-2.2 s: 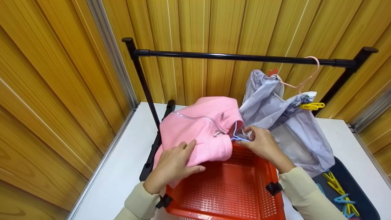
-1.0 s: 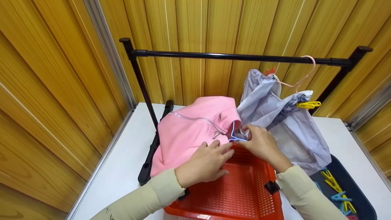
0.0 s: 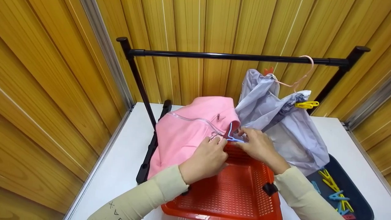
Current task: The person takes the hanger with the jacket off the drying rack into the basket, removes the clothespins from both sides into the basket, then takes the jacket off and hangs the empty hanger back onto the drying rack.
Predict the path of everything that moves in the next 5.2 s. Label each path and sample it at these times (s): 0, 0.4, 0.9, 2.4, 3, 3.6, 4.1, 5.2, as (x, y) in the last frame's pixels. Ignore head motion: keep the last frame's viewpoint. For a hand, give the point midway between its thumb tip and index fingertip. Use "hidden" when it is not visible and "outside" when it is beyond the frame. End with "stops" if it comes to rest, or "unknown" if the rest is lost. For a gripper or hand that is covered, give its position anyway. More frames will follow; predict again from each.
blue wire hanger: (230, 138) (230, 138) (231, 138) (232, 139) (234, 140) (235, 141) (231, 150) (229, 149)
left hand: (227, 163) (225, 160) (222, 164) (218, 174) (211, 167) (204, 167) (205, 170) (210, 161)
right hand: (240, 143) (240, 142) (241, 141) (246, 138) (246, 140) (248, 141) (252, 142) (248, 144)

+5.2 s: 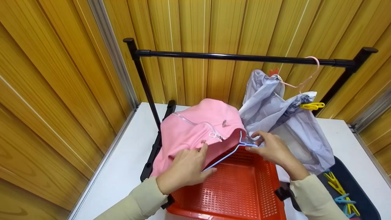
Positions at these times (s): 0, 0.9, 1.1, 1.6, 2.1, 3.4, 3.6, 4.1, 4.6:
blue wire hanger: (233, 149) (230, 146) (227, 146) (215, 145) (205, 139) (190, 93) (186, 92) (181, 92) (179, 93)
left hand: (214, 161) (210, 157) (206, 168) (194, 172) (188, 167) (183, 119) (181, 115) (178, 115) (175, 122)
right hand: (252, 145) (257, 135) (255, 135) (254, 138) (256, 141) (257, 152) (257, 152) (255, 152) (252, 149)

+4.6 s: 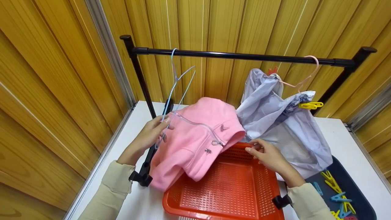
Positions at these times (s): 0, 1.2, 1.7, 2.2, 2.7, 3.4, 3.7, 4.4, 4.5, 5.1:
pink zip-up jacket: (195, 137) (196, 138) (197, 138) (202, 141) (207, 142) (214, 143) (218, 145) (221, 149) stops
left hand: (173, 121) (184, 154) (188, 157) (199, 162) (217, 169) (240, 179) (252, 187) (263, 200) (262, 201) (257, 199)
right hand: (251, 149) (266, 154) (269, 160) (274, 161) stops

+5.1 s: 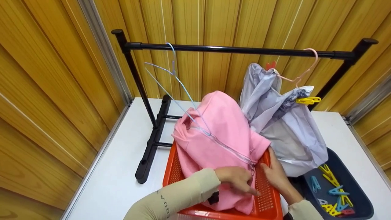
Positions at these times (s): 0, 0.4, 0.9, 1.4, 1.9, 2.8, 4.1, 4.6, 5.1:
pink zip-up jacket: (218, 147) (217, 146) (219, 152) (221, 151) (221, 151) (221, 155) (224, 164) stops
left hand: (254, 194) (255, 165) (236, 128) (222, 113) (218, 116) (222, 124) (228, 190) (230, 184) (230, 186)

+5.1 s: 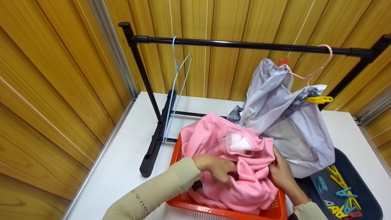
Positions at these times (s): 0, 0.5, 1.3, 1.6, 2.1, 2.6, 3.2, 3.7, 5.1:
pink zip-up jacket: (229, 161) (229, 164) (228, 168) (230, 170) (230, 170) (230, 170) (226, 170) (225, 168) (227, 173)
left hand: (234, 184) (241, 130) (237, 147) (228, 160) (227, 158) (233, 148) (207, 120) (206, 118) (198, 187)
right hand: (273, 155) (271, 158) (271, 158) (272, 154) (266, 164) stops

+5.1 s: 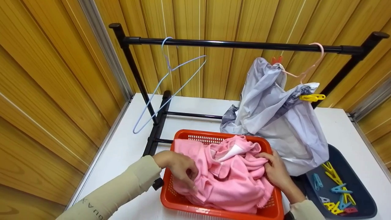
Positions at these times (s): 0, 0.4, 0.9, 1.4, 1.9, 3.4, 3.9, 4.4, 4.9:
pink zip-up jacket: (222, 174) (224, 173) (225, 173) (225, 175) (229, 182) stops
lavender-gray jacket: (283, 115) (283, 115) (283, 115) (283, 115) (283, 115) (282, 116) (273, 113) (264, 107) (263, 101)
pink hanger: (302, 75) (302, 75) (302, 75) (302, 75) (302, 75) (302, 75) (297, 76) (291, 76) (296, 74)
left hand: (194, 188) (201, 193) (200, 196) (199, 192) (197, 172) (252, 140) (275, 131) (290, 127) (277, 117)
right hand: (263, 162) (263, 162) (264, 162) (265, 161) (272, 157) (326, 140) (302, 144) (283, 146) (274, 148)

